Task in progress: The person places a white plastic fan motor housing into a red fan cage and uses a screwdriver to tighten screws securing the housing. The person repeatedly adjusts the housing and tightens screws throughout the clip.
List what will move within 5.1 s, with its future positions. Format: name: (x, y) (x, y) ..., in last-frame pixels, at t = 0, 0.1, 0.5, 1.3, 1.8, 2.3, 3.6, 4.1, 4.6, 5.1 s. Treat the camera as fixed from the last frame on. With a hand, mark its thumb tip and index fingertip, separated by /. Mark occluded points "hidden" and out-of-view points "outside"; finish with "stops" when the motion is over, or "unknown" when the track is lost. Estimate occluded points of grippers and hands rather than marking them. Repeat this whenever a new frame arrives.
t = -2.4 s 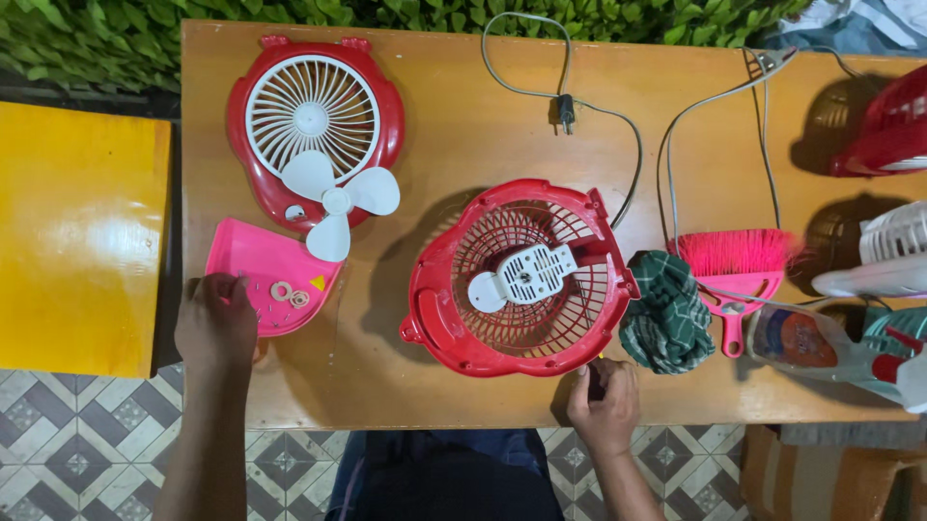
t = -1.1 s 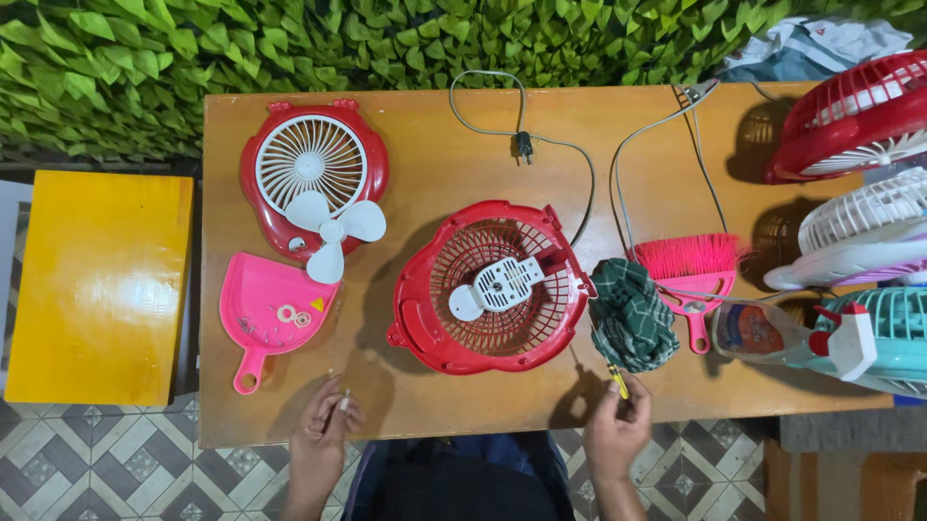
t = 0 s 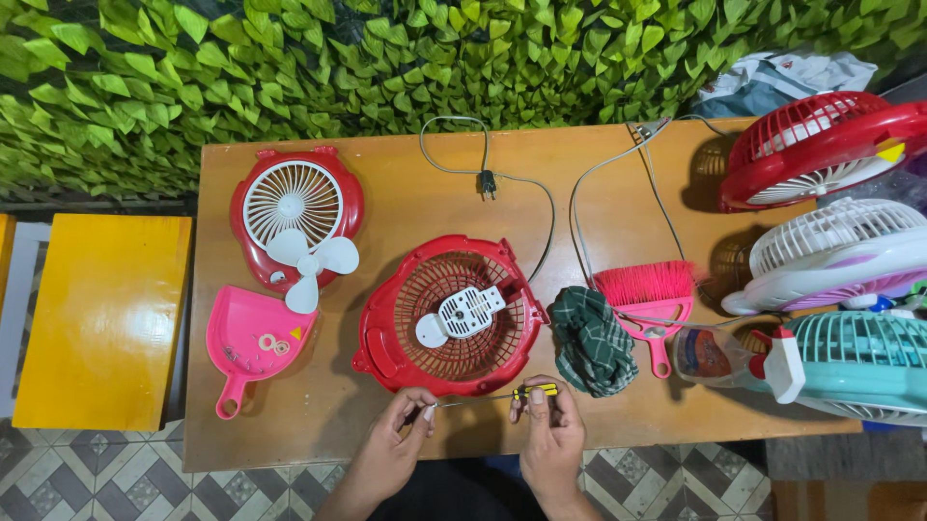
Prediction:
yellow and black screwdriver: (516, 394) (516, 390) (522, 383) (522, 379) (527, 352) (540, 330) (506, 319) (498, 318) (489, 329) (486, 327)
small metal screw: (436, 405) (436, 402) (441, 395) (445, 392) (464, 369) hidden hidden hidden hidden hidden
left hand: (431, 415)/(433, 405) (433, 411)/(435, 403) (436, 404)/(438, 394) (442, 398)/(444, 391) (457, 371)/(459, 361) (484, 341)/(485, 330) (465, 334)/(468, 329) (454, 345)/(449, 288) (442, 335)/(450, 289) (441, 335)/(451, 291)
right hand: (535, 391)/(527, 385) (533, 389)/(525, 383) (541, 381)/(532, 374) (536, 377)/(531, 369) (525, 353)/(513, 350) (535, 328)/(526, 327) (499, 322)/(500, 316) (493, 325)/(492, 317) (485, 335)/(485, 318) (481, 333)/(484, 316)

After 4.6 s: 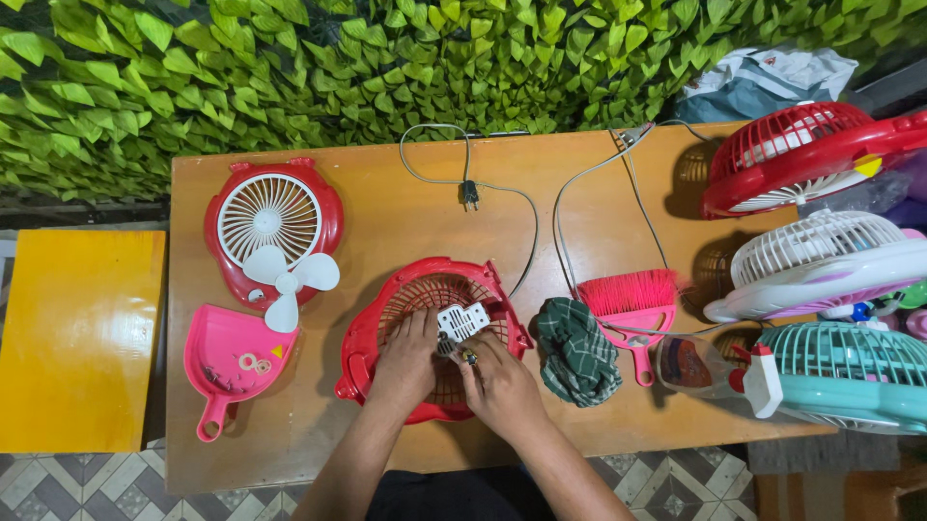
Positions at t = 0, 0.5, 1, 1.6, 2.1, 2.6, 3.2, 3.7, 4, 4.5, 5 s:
left hand: (424, 355)/(432, 309) (423, 355)/(432, 311) (443, 351)/(434, 310) stops
right hand: (464, 362)/(465, 344) (460, 359)/(464, 341) (444, 355)/(463, 356) (459, 382)/(460, 343) (436, 367)/(439, 319) (440, 370)/(441, 313) (443, 363)/(449, 316) (456, 374)/(451, 350) (459, 369)/(454, 334) (450, 373)/(444, 333) (453, 372)/(446, 346)

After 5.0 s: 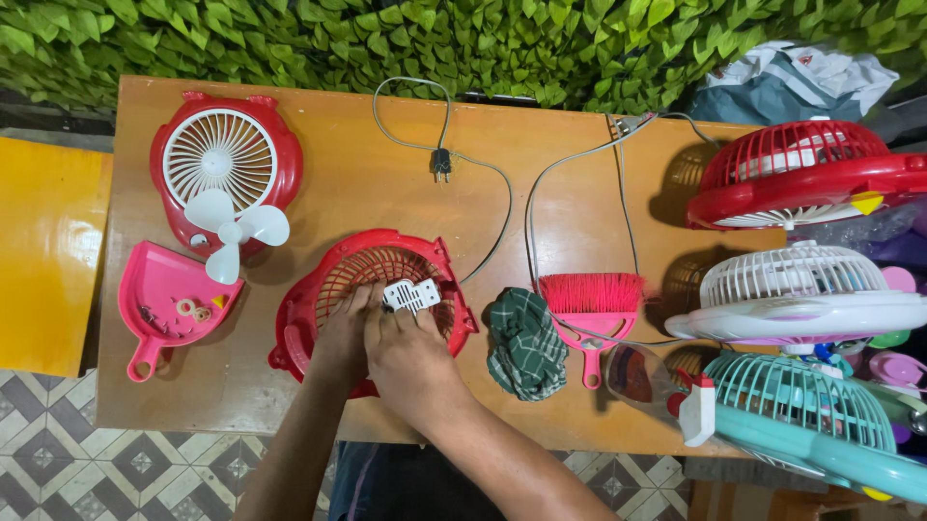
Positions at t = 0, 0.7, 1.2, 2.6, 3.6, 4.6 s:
left hand: (383, 324)/(381, 282) (386, 337)/(384, 288) (385, 339)/(390, 299) (135, 335)/(130, 326) (137, 319)/(132, 313) (182, 340)/(168, 333)
right hand: (382, 350)/(380, 321) (395, 349)/(405, 307) (395, 343)/(403, 299) (476, 380)/(483, 368) stops

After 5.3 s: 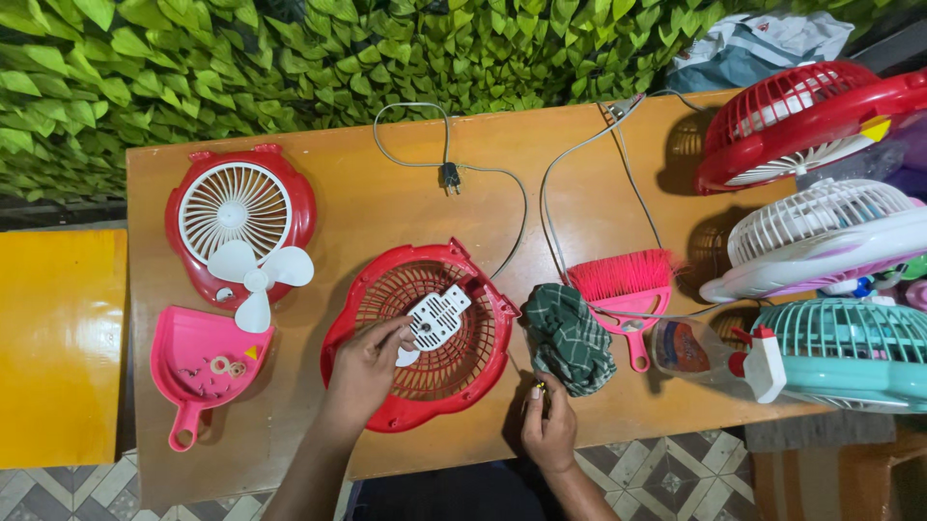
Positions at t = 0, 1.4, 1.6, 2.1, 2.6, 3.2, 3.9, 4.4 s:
yellow and black screwdriver: (536, 386) (568, 385) (506, 345) (435, 320) (429, 324) hidden hidden hidden
white plastic motor housing: (433, 320) (436, 322) (433, 321) (437, 312) (437, 307) (451, 298) stops
left hand: (404, 333)/(409, 319) (434, 362)/(406, 303) (431, 357)/(405, 310) (403, 369)/(401, 331) (407, 373)/(401, 332) (427, 356)/(409, 317) stops
right hand: (538, 391)/(541, 374) (566, 392)/(571, 375) (496, 348)/(497, 331) (422, 321)/(431, 309) (422, 329)/(429, 318) (409, 335)/(417, 318) (408, 328)/(418, 320) (416, 322)/(424, 314)

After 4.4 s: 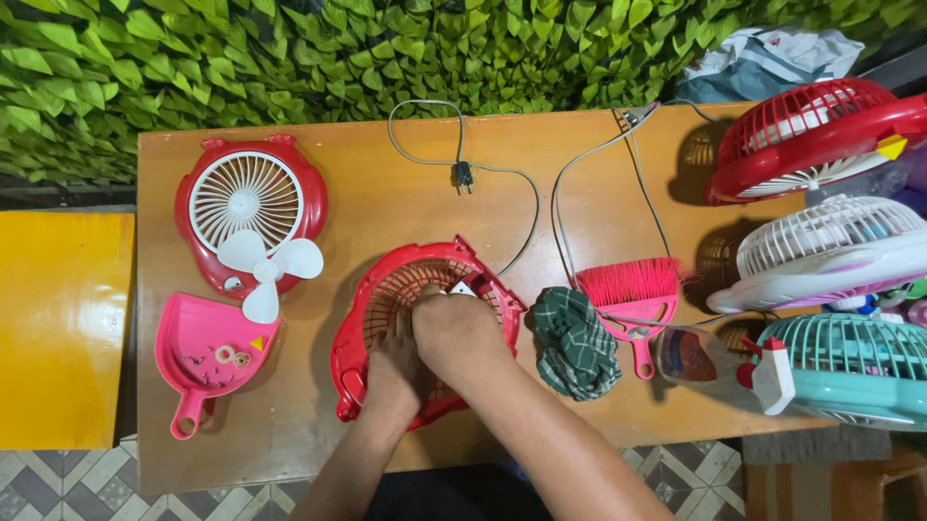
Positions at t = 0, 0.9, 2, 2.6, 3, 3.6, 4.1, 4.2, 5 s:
right hand: (430, 317)/(438, 309) (411, 325)/(419, 312) (409, 331)/(423, 307) (403, 329)/(413, 305) (405, 327)/(417, 305) (404, 326)/(421, 301) (407, 329)/(414, 312) (417, 329)/(425, 320) (404, 315)/(431, 323)

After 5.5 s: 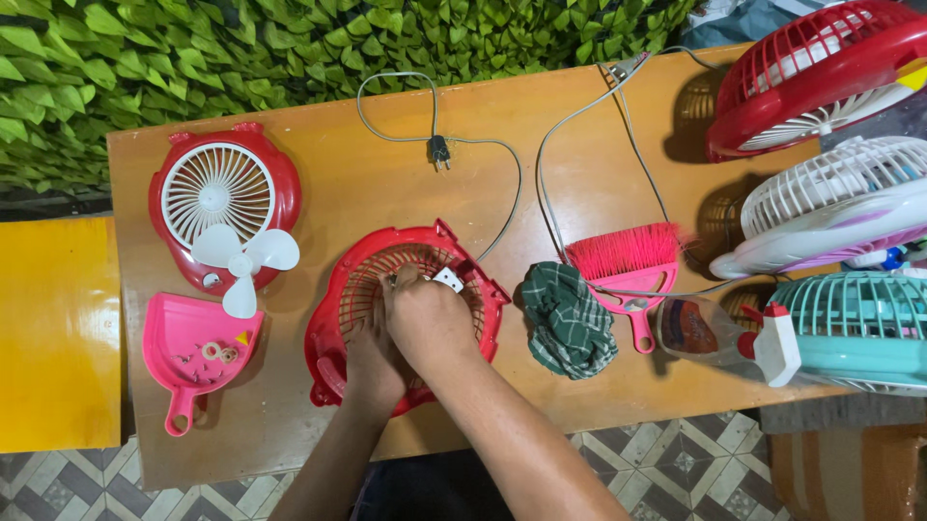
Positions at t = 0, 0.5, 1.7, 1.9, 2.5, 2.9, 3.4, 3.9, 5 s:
yellow and black screwdriver: hidden (572, 317) (506, 366) (506, 366) (559, 379) (408, 421) (387, 414) (365, 337) (368, 335)
white plastic motor housing: (445, 281) (432, 301) (409, 308) stops
small metal screw: hidden hidden hidden hidden (335, 398) (397, 395) (383, 390) hidden hidden
left hand: (423, 330)/(395, 283) (417, 347)/(392, 301) (162, 368)/(169, 370) (164, 366)/(160, 376) (330, 401)/(332, 402) (395, 394)/(390, 401) (376, 393)/(383, 394) (332, 387)/(346, 387) (340, 389)/(356, 388)
right hand: (379, 281)/(408, 293) (561, 316)/(559, 297) (500, 368)/(505, 341) (501, 369)/(506, 343) (556, 382)/(559, 365) (404, 401)/(399, 387) (401, 402)/(388, 383) (375, 347)/(371, 337) (392, 343)/(391, 335)

